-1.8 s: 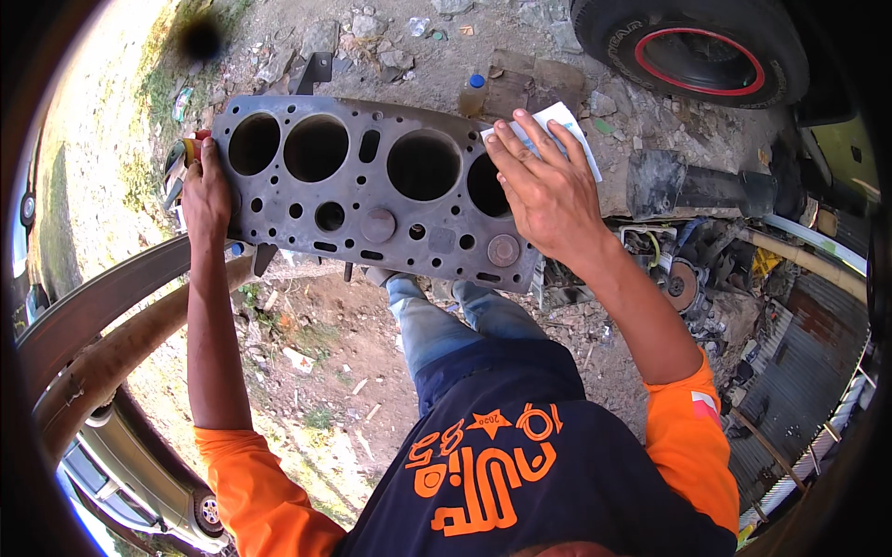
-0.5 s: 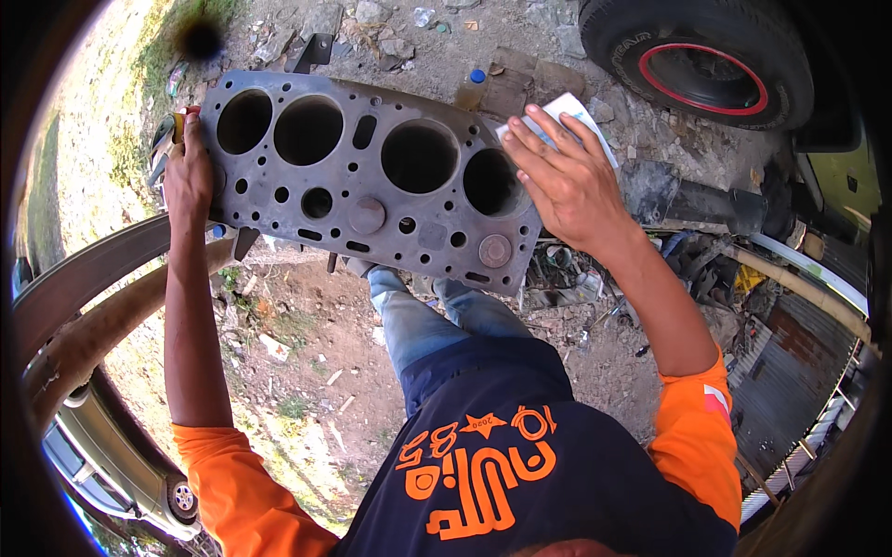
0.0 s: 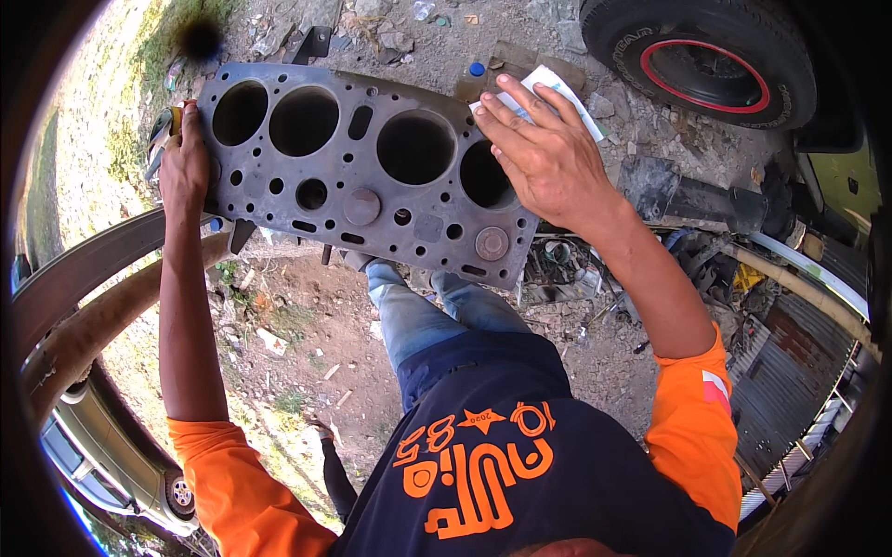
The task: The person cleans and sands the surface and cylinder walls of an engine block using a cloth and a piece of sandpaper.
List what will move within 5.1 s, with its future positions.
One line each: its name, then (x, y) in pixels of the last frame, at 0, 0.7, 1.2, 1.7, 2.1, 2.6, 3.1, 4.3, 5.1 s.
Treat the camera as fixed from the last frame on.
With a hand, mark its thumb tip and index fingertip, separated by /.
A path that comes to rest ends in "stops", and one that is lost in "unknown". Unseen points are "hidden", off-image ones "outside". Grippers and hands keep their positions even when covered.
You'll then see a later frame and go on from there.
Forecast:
reddish sandpaper with white backing: (542, 102) (559, 127) (553, 119) (544, 102) (565, 122) (545, 102) (558, 109) (558, 109) (583, 112)
right hand: (507, 155)/(491, 120) (512, 162)/(499, 124) (515, 158)/(499, 122) (509, 148)/(493, 115) (522, 156)/(505, 121) (516, 152)/(497, 115) (526, 155)/(505, 122) (520, 154)/(504, 121) (528, 133)/(516, 107)

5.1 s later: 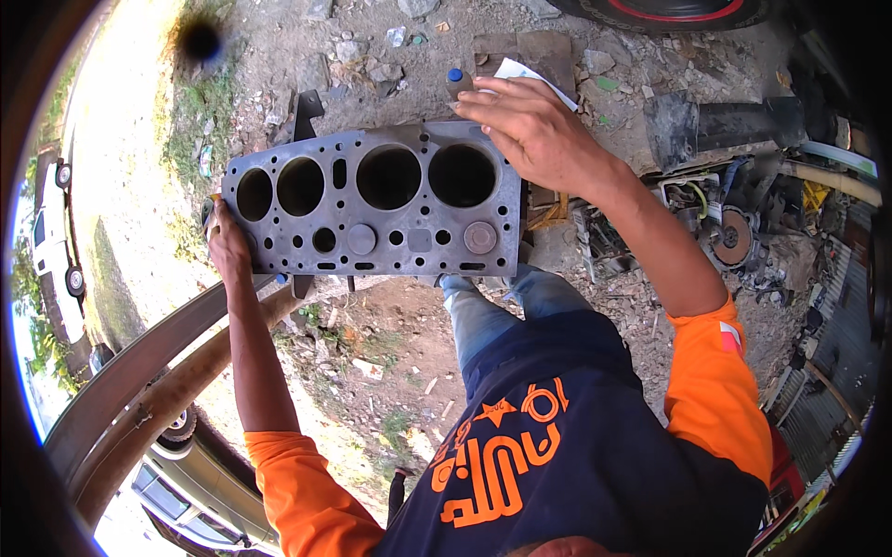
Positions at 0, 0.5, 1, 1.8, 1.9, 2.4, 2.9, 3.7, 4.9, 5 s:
reddish sandpaper with white backing: (527, 84) (477, 94) (497, 92) (502, 101) (484, 91) (517, 98) (498, 94) (481, 87) (497, 98) (507, 97)
right hand: (483, 126)/(464, 108) (475, 157)/(447, 131) (486, 150)/(458, 129) (482, 156)/(457, 133) (474, 152)/(446, 129) (496, 148)/(466, 127) (491, 150)/(463, 127) (486, 146)/(451, 123) (492, 146)/(461, 125) (497, 147)/(467, 125)

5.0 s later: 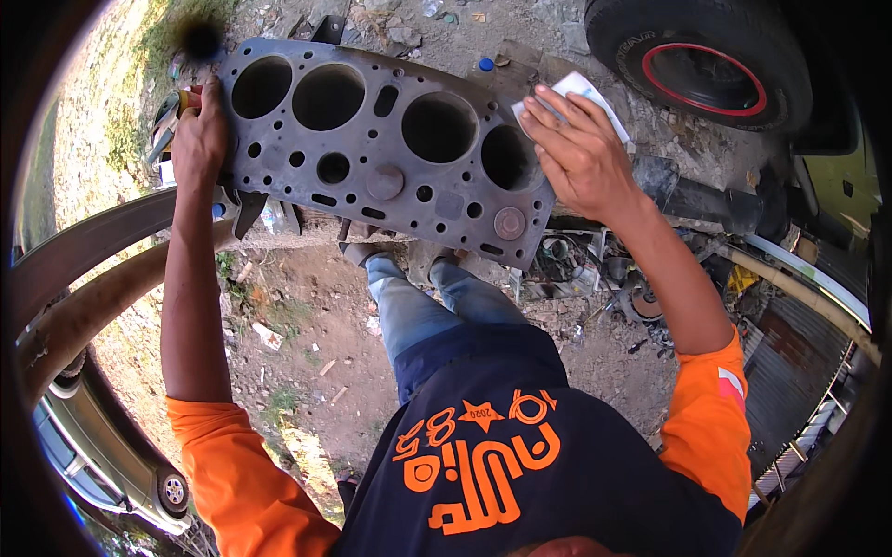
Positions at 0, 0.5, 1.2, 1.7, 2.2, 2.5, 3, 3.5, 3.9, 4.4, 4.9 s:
reddish sandpaper with white backing: (573, 107) (578, 109) (576, 117) (546, 87) (569, 89) (592, 140) (534, 190) (502, 201) (477, 99) (449, 124) (480, 106)
left hand: (210, 77)/(197, 112) (212, 78)/(200, 111) (196, 85)/(187, 115) (195, 85)/(186, 113) (207, 82)/(198, 111) (214, 86)/(212, 98) (306, 145)/(315, 135) (491, 190)/(483, 171) (461, 128)/(484, 97) (452, 168)/(479, 130) (470, 147)/(491, 104)
right hand: (539, 145)/(523, 114) (546, 146)/(531, 115) (530, 151)/(519, 122) (508, 133)/(494, 101) (528, 102)/(520, 85) (609, 140)/(606, 131) (572, 184)/(572, 167) (529, 181)/(527, 175) (557, 216)/(551, 212) (545, 228)/(545, 216) (519, 169)/(554, 130)

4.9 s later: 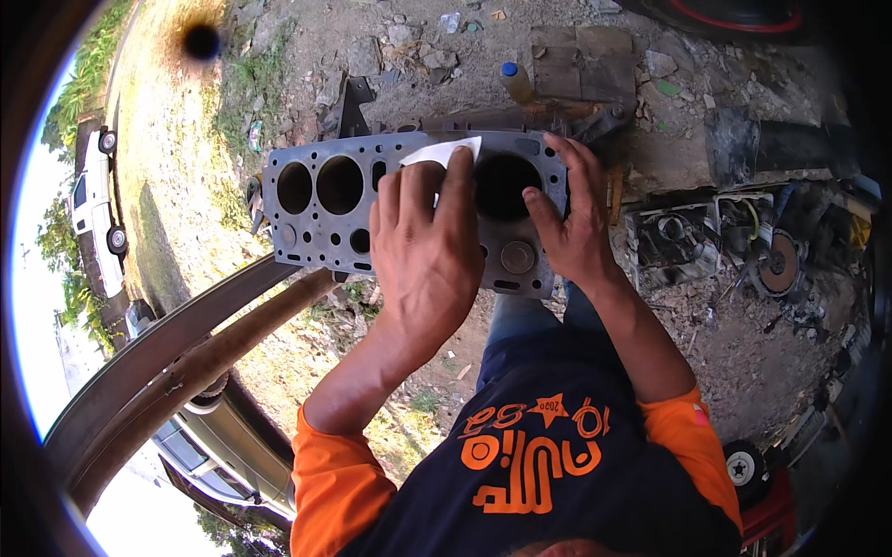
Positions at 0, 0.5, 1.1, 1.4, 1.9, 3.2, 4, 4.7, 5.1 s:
reddish sandpaper with white backing: (442, 159) (455, 249) (442, 161) (447, 163) (457, 143) (464, 151) (455, 154) (455, 145) (448, 158)
left hand: (451, 199)/(448, 155) (486, 270)/(469, 241) (456, 182)/(460, 152) (454, 197)/(470, 153) (466, 174)/(483, 136) (478, 183)/(494, 146) (475, 179)/(489, 144) (473, 173)/(481, 138) (472, 176)/(475, 144)
right hand: (528, 192)/(551, 138) (470, 253)/(456, 215) (517, 193)/(533, 153) (517, 199)/(524, 163) (520, 200)/(525, 168) (547, 182)/(564, 137) stops

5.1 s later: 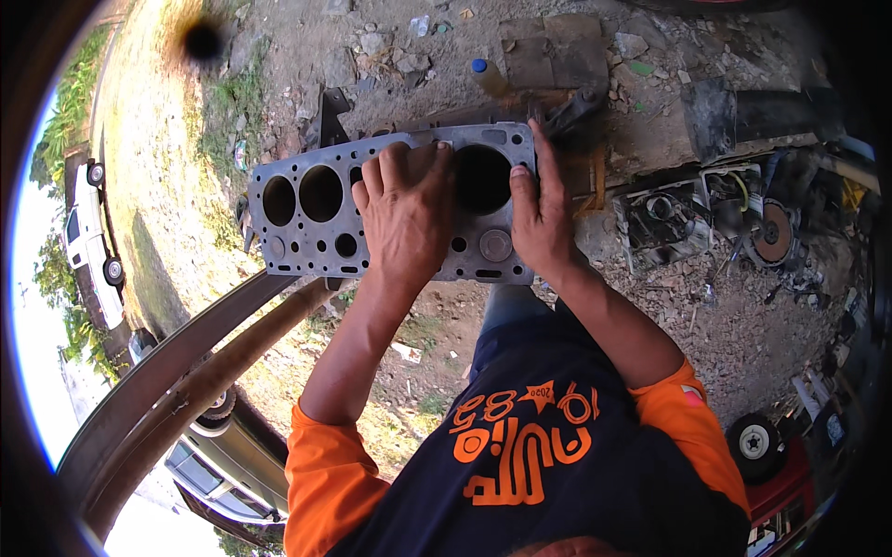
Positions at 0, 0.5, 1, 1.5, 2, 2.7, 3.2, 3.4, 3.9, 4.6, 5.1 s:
reddish sandpaper with white backing: (421, 156) (422, 146) (422, 140) (424, 133) (416, 146) (434, 148) (438, 145) (430, 151) (420, 150) (420, 148) (447, 127)
left hand: (446, 171)/(446, 139) (448, 166)/(443, 137) (450, 164)/(447, 134) (452, 157)/(447, 127) (451, 160)/(446, 128) (447, 178)/(458, 142) (442, 176)/(463, 144) (436, 176)/(462, 146) (434, 177)/(455, 146) (434, 175)/(456, 144) (457, 164)/(476, 129)

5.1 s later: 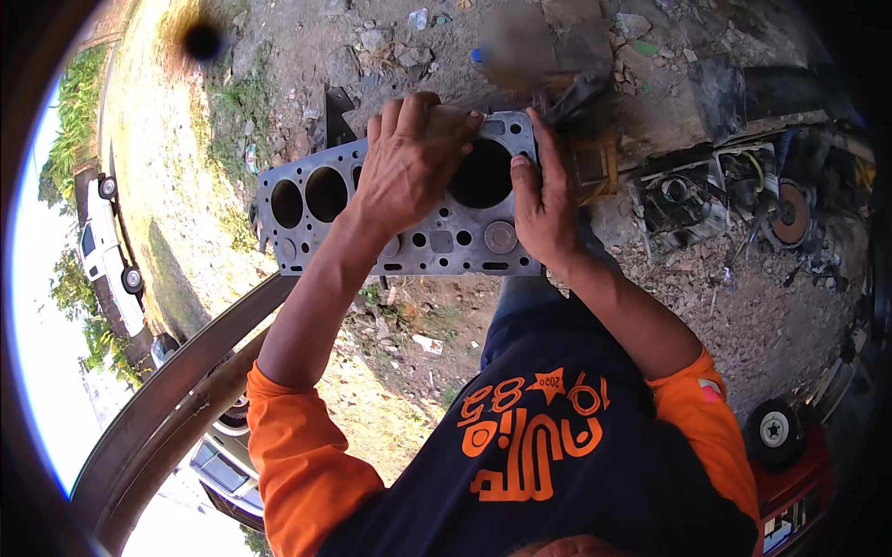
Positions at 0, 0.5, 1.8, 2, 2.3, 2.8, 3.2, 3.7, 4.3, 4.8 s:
reddish sandpaper with white backing: (446, 121) (435, 135) (454, 116) (467, 109) (474, 111) (482, 111) (477, 109) (484, 107) (490, 106) (459, 113)
left hand: (459, 157)/(476, 121) (455, 161)/(469, 130) (468, 145)/(487, 117) (474, 145)/(497, 118) (472, 146)/(501, 119) (474, 146)/(505, 120) (475, 143)/(503, 117) (482, 144)/(507, 117) (484, 143)/(515, 118) (464, 146)/(489, 117)

